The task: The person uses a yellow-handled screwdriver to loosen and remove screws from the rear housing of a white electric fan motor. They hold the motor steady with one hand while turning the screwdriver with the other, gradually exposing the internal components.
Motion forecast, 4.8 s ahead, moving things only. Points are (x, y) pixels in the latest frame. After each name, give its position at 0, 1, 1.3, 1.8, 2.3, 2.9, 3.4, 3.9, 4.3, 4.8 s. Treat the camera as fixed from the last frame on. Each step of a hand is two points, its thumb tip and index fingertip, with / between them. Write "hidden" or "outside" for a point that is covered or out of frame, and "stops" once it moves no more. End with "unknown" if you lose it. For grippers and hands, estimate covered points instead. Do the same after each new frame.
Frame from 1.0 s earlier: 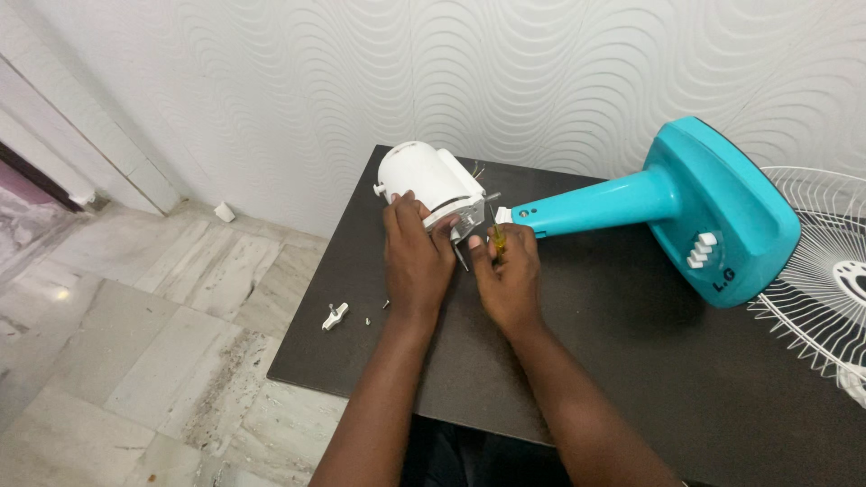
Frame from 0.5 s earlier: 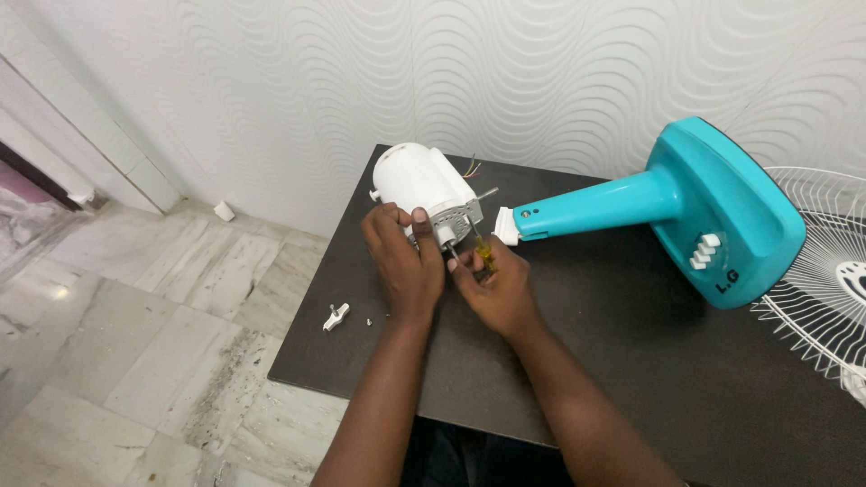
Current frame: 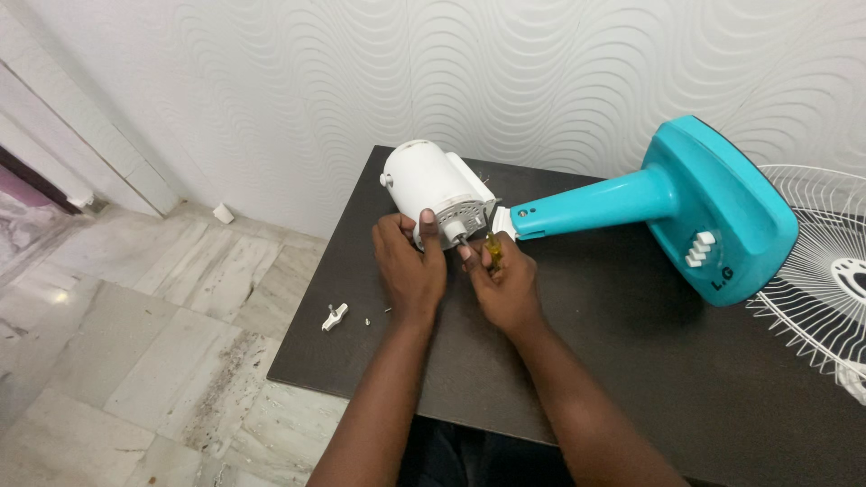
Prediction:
white fan motor: (433, 185) (422, 189) (423, 186) (436, 188) (435, 186) (435, 188) (438, 188) (445, 192) (446, 192) (456, 196)
white vented motor cover plate: (456, 223) (453, 218) (437, 224) (442, 229) (450, 225) (445, 232) (440, 234) stops
yellow-handled screwdriver: (491, 243) (505, 236) (506, 230) (511, 234) (514, 233) (502, 234) (495, 236) (507, 235) (508, 235) (515, 236)
left hand: (431, 213)/(414, 228) (425, 212)/(418, 234) (388, 218)/(406, 235) (398, 214)/(402, 238) (481, 240)/(410, 212) (457, 238)/(410, 216) (448, 229)/(403, 221) (443, 246)/(404, 211) (438, 256)/(399, 202) (453, 260)/(403, 212)
right hand: (464, 249)/(477, 259) (475, 239)/(490, 250) (469, 234)/(485, 240) (464, 248)/(488, 239) (468, 254)/(491, 220) (452, 272)/(485, 233) (451, 284)/(481, 229) (471, 250)/(493, 245) (467, 249)/(492, 241) (464, 247)/(497, 242)

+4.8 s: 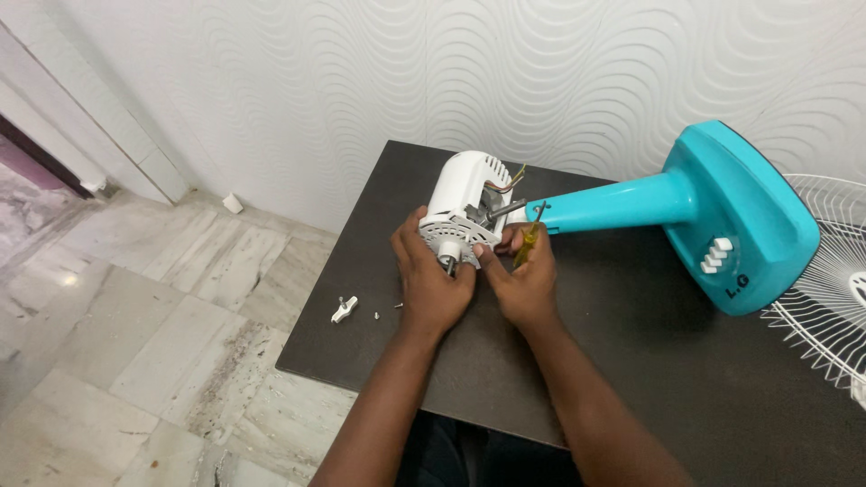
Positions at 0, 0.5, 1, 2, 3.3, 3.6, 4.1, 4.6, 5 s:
white fan motor: (471, 195) (469, 192) (473, 194) (465, 191) (456, 188) (451, 189) (453, 186) (454, 189) (462, 191)
white vented motor cover plate: (457, 238) (462, 236) (463, 239) (457, 238) (447, 240) (440, 241) (441, 241) (445, 253) (447, 267)
yellow-handled screwdriver: (529, 237) (517, 243) (516, 240) (533, 239) (528, 239) (510, 237) (502, 238) (517, 232) (519, 232)
left hand: (465, 259)/(417, 209) (471, 256)/(422, 210) (477, 256)/(427, 214) (477, 253)/(420, 207) (473, 241)/(408, 210) (465, 236)/(400, 212) (462, 235)/(404, 209) (461, 239)/(404, 217) (431, 231)/(408, 221)
right hand: (477, 247)/(510, 242) (479, 247)/(503, 229) (481, 250)/(505, 233) (486, 242)/(513, 247) (480, 245)/(498, 234) (464, 259)/(493, 245) (463, 263)/(489, 250) (468, 254)/(500, 242) (475, 249)/(503, 242)

